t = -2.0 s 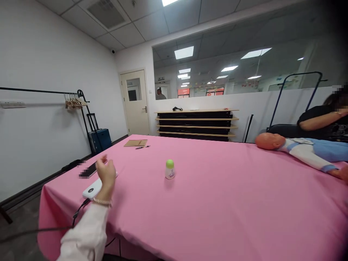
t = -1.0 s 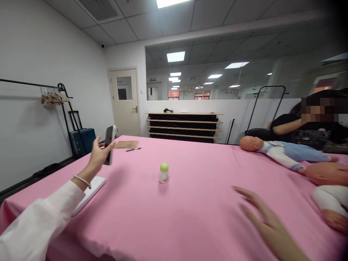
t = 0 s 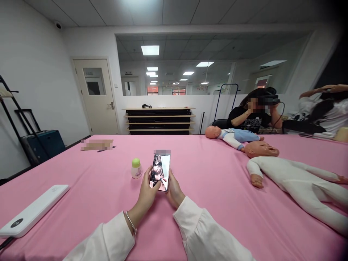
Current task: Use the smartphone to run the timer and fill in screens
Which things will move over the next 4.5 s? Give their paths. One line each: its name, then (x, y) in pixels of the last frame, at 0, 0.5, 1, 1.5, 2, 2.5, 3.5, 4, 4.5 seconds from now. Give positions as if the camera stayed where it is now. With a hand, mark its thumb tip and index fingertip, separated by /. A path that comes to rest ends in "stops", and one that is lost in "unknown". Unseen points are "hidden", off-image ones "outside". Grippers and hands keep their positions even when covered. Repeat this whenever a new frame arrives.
black smartphone: (160, 171) (161, 174) (160, 175) (161, 176) (158, 177) stops
left hand: (160, 179)/(152, 166) (156, 179)/(152, 167) (160, 184)/(153, 169) (157, 181)/(155, 170) (159, 182)/(154, 171) stops

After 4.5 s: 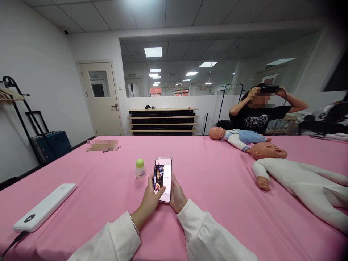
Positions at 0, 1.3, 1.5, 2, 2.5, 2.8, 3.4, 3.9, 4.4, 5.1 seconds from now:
left hand: (164, 185)/(157, 172) (158, 181)/(157, 171) (162, 182)/(158, 172) (162, 181)/(160, 172) (165, 187)/(157, 171) (163, 186)/(157, 171) (161, 185)/(158, 172) (162, 184)/(158, 173) (160, 182)/(158, 172) (158, 181)/(158, 173)

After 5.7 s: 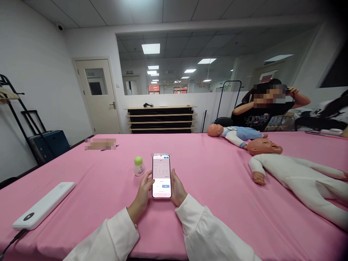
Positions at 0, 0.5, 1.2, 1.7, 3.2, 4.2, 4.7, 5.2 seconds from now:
black smartphone: (162, 176) (162, 176) (161, 176) (162, 177) (161, 176) (163, 187) outside hidden
left hand: (155, 177)/(156, 169) (156, 177)/(156, 169) (160, 179)/(156, 169) (161, 184)/(155, 168) (157, 183)/(157, 167) (154, 184)/(157, 172) outside/(157, 235) unknown
right hand: (171, 167)/(158, 168) (172, 167)/(158, 168) (172, 167)/(158, 167) (172, 168)/(158, 167) (172, 167)/(158, 167) (174, 175)/(160, 174) outside/(177, 256) unknown

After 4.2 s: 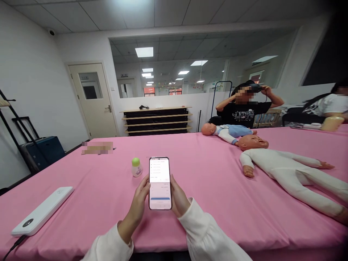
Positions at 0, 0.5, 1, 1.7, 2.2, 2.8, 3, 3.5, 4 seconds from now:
black smartphone: (160, 183) outside hidden hidden hidden hidden hidden hidden hidden
left hand: (151, 181)/(154, 170) outside/(153, 221) unknown
right hand: (170, 172)/(156, 171) outside/(171, 238) unknown

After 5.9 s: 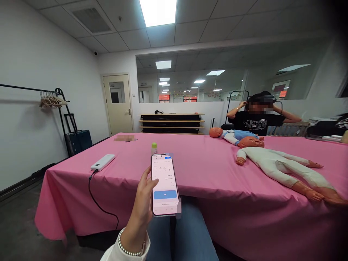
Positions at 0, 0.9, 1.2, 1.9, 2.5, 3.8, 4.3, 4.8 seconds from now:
black smartphone: (165, 184) (169, 192) (171, 195) (177, 200) (177, 199) (181, 189) stops
left hand: (159, 176)/(153, 165) (163, 194)/(158, 169) (164, 195)/(159, 171) (168, 195)/(164, 177) (168, 196)/(165, 177) (178, 208)/(169, 174) (178, 210)/(169, 176) (173, 209)/(170, 176)

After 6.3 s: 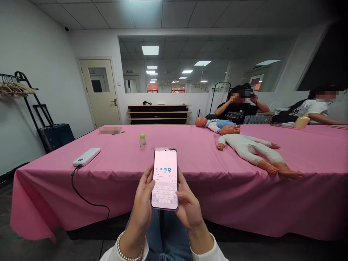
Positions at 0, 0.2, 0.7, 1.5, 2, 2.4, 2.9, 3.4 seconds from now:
left hand: (155, 176)/(152, 165) (156, 177)/(154, 166) (158, 174)/(153, 168) (154, 175)/(154, 169) (156, 175)/(154, 169) (156, 176)/(154, 169) (156, 176)/(155, 169) (167, 180)/(155, 169)
right hand: (176, 192)/(174, 164) (176, 193)/(175, 164) (176, 198)/(174, 166) (175, 189)/(174, 165) (176, 185)/(175, 165) (175, 184)/(175, 165) stops

